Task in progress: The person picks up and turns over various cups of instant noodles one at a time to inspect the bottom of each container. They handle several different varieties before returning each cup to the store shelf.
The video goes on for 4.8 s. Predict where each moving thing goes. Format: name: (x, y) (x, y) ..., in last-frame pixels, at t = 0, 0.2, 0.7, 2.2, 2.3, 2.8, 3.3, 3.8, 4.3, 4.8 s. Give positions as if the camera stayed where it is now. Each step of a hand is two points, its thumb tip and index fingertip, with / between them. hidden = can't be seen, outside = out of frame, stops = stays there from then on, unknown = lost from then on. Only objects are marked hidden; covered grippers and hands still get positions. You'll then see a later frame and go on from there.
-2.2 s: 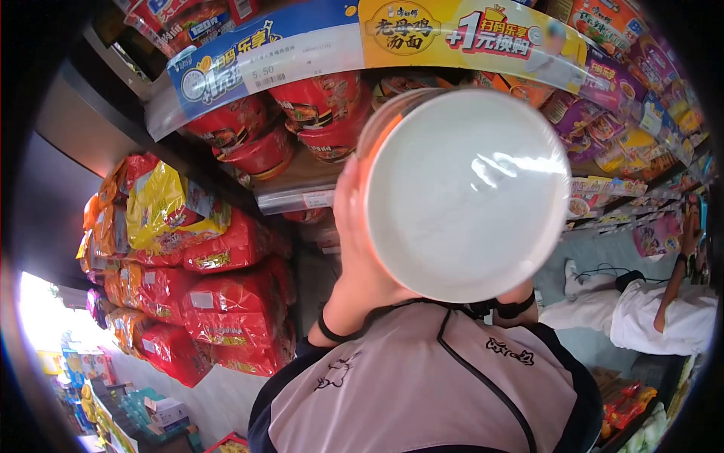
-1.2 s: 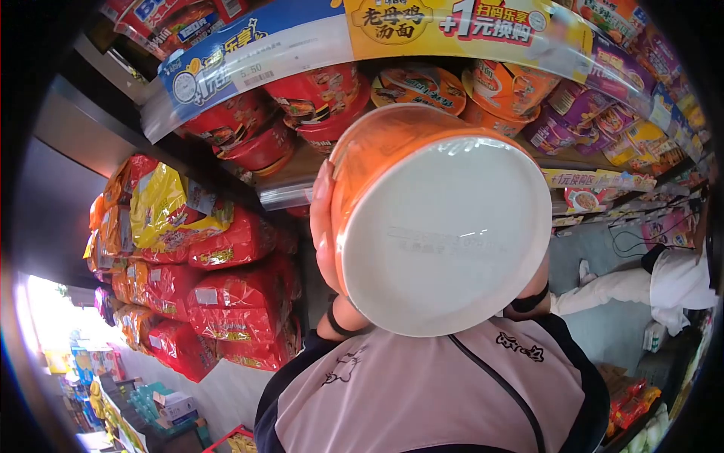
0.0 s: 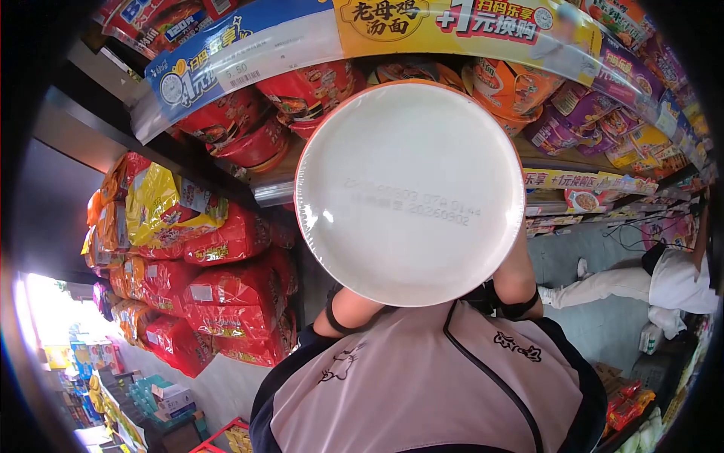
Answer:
orange instant noodle cup: (409, 193) (411, 196) (431, 205) (456, 168) (459, 170) (456, 188) (452, 192) (435, 99) (415, 82) (418, 79)
right hand: (451, 256)/(470, 135) (488, 243)/(474, 129) (458, 230)/(477, 142) (490, 222)/(565, 154) (498, 243)/(573, 155) (509, 275)/(544, 136) (507, 228)/(487, 168) (431, 139)/(470, 77) (407, 86)/(452, 44) (407, 86)/(454, 43)

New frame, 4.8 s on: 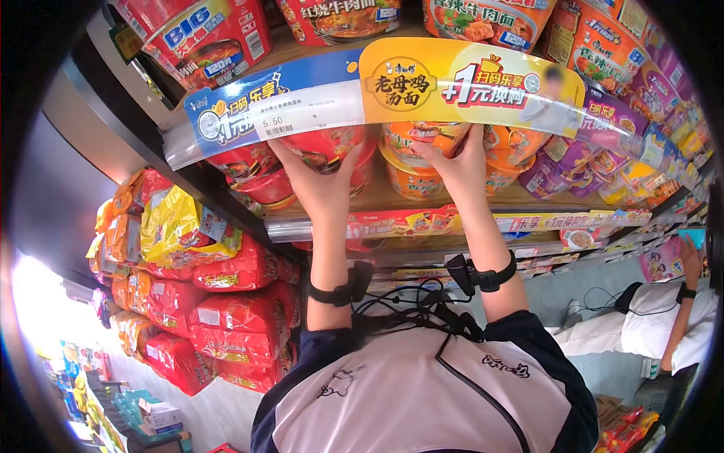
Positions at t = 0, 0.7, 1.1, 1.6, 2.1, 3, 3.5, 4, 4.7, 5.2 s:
red instant noodle cup: (322, 147) (326, 233) (409, 246) (454, 258) (444, 258) (343, 213) (312, 165) (328, 150) (359, 140) (359, 140)
orange instant noodle cup: (515, 145) (515, 145) (515, 145) (515, 145) (515, 145) (515, 145) (515, 145) (515, 145) (541, 144) (565, 164)
left hand: (358, 146)/(267, 132) (306, 301)/(258, 226) (336, 299)/(341, 206) (397, 348)/(361, 222) (390, 334)/(351, 217) (354, 288)/(321, 217) (344, 198)/(294, 175) (335, 154)/(282, 133) (388, 204)/(390, 180) (484, 236)/(491, 212)
right hand: (415, 144)/(456, 102) (424, 239)/(459, 159) (447, 294)/(486, 181) (524, 252)/(491, 198) (489, 269)/(488, 194) (420, 265)/(432, 176) (434, 233)/(429, 214) (429, 236)/(426, 224) (537, 158)/(560, 137) (546, 194)/(565, 149)

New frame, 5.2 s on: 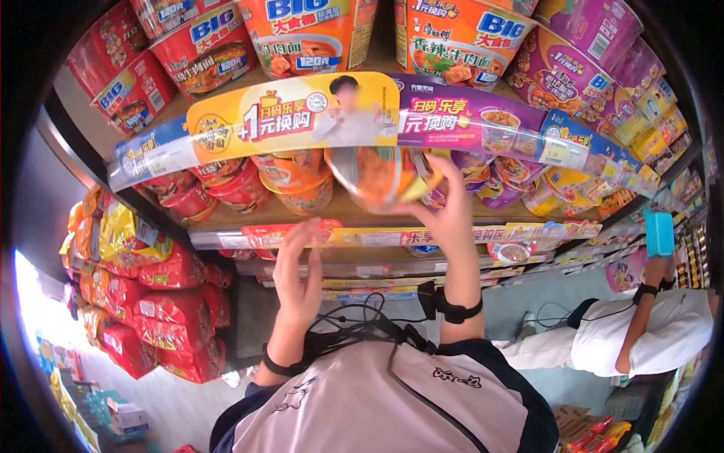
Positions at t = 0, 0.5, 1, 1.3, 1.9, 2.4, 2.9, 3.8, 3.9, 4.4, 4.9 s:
orange instant noodle cup: (382, 176) (430, 282) (459, 306) (465, 319) (412, 191) (379, 153) (384, 157) stops
purple instant noodle cup: (472, 165) (472, 165) (472, 165) (472, 165) (472, 165) (472, 165) (460, 157) (483, 277) (480, 287) (476, 296) (477, 298)
left hand: (313, 250)/(313, 228) (366, 303)/(332, 244) (445, 335)/(412, 271) (428, 318)/(455, 319) (365, 261)/(347, 217) (356, 248)/(351, 215) (356, 245)/(350, 214) (442, 297)/(457, 299) (450, 312)/(468, 317) (460, 338)/(424, 257) (465, 340)/(425, 258)
right hand: (395, 208)/(424, 158) (487, 259)/(458, 243) (503, 275)/(483, 288) (524, 292)/(475, 238) (421, 235)/(443, 162) (378, 159)/(409, 116) (467, 173)/(506, 158) (548, 302)/(524, 234) (547, 282)/(511, 246) (507, 314)/(487, 283) (525, 292)/(496, 270)

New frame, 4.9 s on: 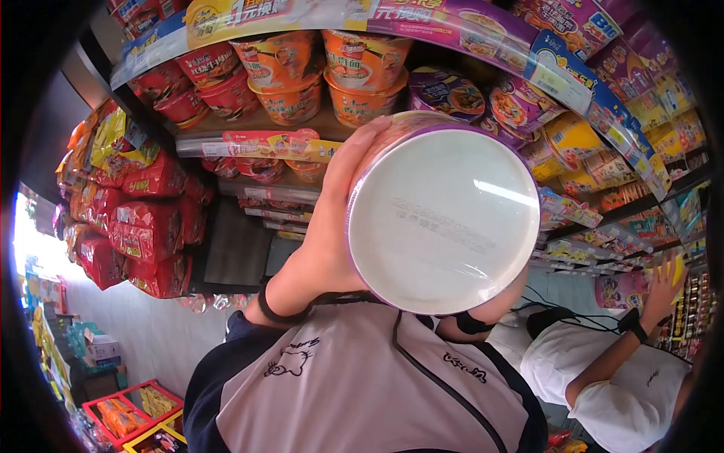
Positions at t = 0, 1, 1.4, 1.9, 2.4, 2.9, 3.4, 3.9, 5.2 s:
purple instant noodle cup: (441, 213) (455, 171) (433, 141) (467, 108) (457, 80) stops
purple instant noodle cup: (521, 106) (521, 106) (521, 106) (521, 106) (521, 106) (521, 106) (541, 123) (467, 185) (523, 161)
left hand: (417, 255)/(372, 124) (383, 160)/(346, 95) (421, 187)/(372, 113) (407, 176)/(398, 112) (390, 185)/(400, 149) (390, 191)/(399, 149) (391, 189)/(399, 150) (421, 196)/(411, 138) (394, 193)/(405, 143)
right hand: (502, 218)/(471, 192) (500, 221)/(483, 156) (470, 160)/(487, 138) (448, 152)/(494, 111) (450, 89)/(495, 76) (533, 107)/(568, 107) (550, 150)/(588, 144) (526, 207)/(504, 184) (530, 204)/(551, 175)

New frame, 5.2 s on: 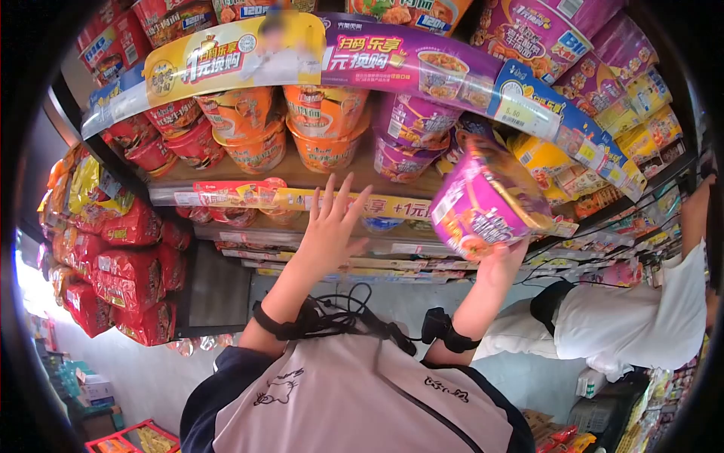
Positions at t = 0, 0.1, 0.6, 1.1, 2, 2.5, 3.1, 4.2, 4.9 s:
purple instant noodle cup: (489, 204) (508, 190) (491, 138) stops
yellow instant noodle cup: (540, 155) (540, 155) (540, 155) (540, 155) (456, 264) (386, 248) (413, 257) (545, 166) (538, 162)
left hand: (364, 238)/(371, 189) (360, 238)/(367, 191) (357, 237)/(368, 191) (359, 237)/(369, 190) (389, 256)/(408, 232) (370, 270)/(342, 218) (375, 274)/(371, 263) (338, 239)/(336, 189) (336, 247)/(330, 193)
right hand: (499, 243)/(520, 204) (504, 223)/(536, 202) (489, 137)/(535, 131) (519, 158)/(565, 170) (528, 263)/(495, 224) (425, 281)/(412, 287) (434, 294)/(416, 265) (531, 157)/(578, 169) (530, 156)/(572, 169)

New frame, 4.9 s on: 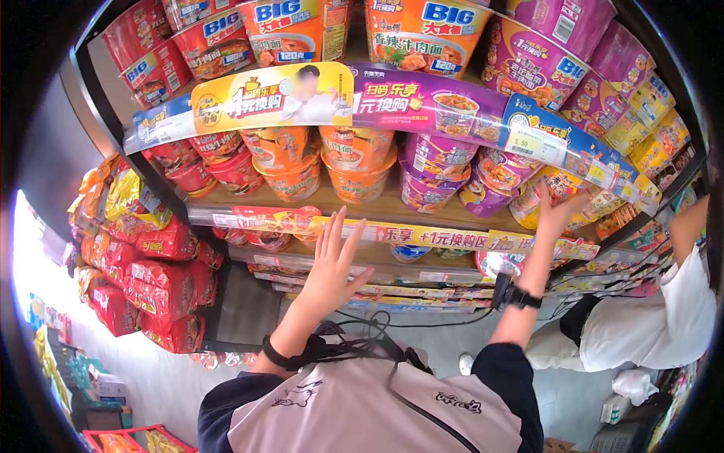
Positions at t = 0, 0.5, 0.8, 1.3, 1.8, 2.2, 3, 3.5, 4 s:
orange instant noodle cup: (356, 147) (356, 147) (357, 148) (370, 216) (387, 267) (415, 242) (337, 171) (357, 146) (357, 146)
left hand: (365, 271)/(361, 221) (331, 170)/(312, 130) (346, 161)/(313, 119) (322, 271)/(294, 195) (345, 356)/(304, 227) (372, 349)/(347, 216) (353, 219)/(305, 180) (365, 155)/(310, 121) (299, 158)/(242, 146)
right hand: (546, 181)/(587, 190) (385, 208)/(403, 160) (363, 166)/(395, 128) (382, 245)/(430, 163) (412, 272)/(418, 212) (444, 282)/(453, 212) (383, 230)/(382, 211) (377, 231)/(375, 212) (378, 228)/(373, 210)

